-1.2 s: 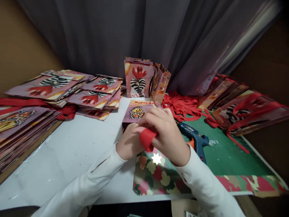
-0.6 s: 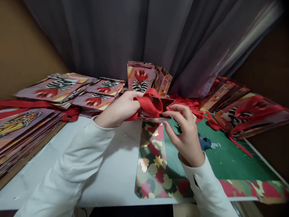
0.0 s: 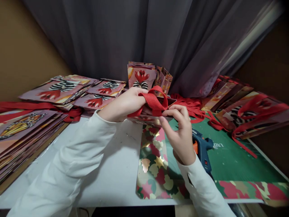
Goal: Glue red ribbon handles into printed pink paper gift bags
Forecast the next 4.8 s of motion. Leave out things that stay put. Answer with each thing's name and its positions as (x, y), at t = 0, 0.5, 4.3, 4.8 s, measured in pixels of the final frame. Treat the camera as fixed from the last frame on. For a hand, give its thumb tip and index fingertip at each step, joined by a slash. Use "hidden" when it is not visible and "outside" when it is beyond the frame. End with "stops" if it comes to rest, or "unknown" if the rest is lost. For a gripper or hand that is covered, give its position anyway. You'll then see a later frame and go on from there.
left hand: (156, 103)/(161, 101) (156, 111)/(162, 113) unknown
right hand: (163, 117)/(162, 118) (171, 123)/(167, 119) unknown

